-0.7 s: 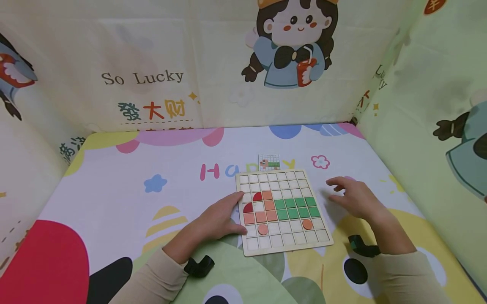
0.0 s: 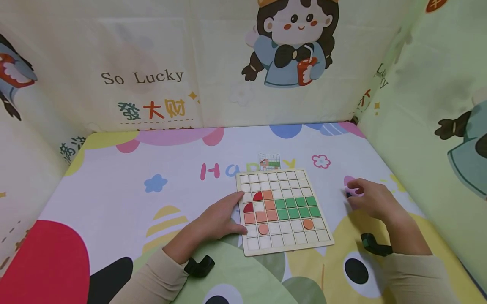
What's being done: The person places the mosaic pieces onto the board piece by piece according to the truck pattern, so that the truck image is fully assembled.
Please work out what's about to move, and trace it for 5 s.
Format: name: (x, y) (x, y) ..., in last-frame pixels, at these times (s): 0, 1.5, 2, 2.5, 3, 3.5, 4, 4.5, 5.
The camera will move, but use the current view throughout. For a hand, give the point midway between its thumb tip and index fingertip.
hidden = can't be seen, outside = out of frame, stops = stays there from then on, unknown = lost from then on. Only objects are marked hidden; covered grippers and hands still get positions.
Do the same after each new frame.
dark blue mosaic piece: (349, 195) (343, 194) (322, 193) (298, 196) (281, 199) (266, 204) (261, 204) stops
right hand: (349, 194) (344, 196) (322, 195) (298, 198) (279, 200) (265, 205) (258, 207) stops

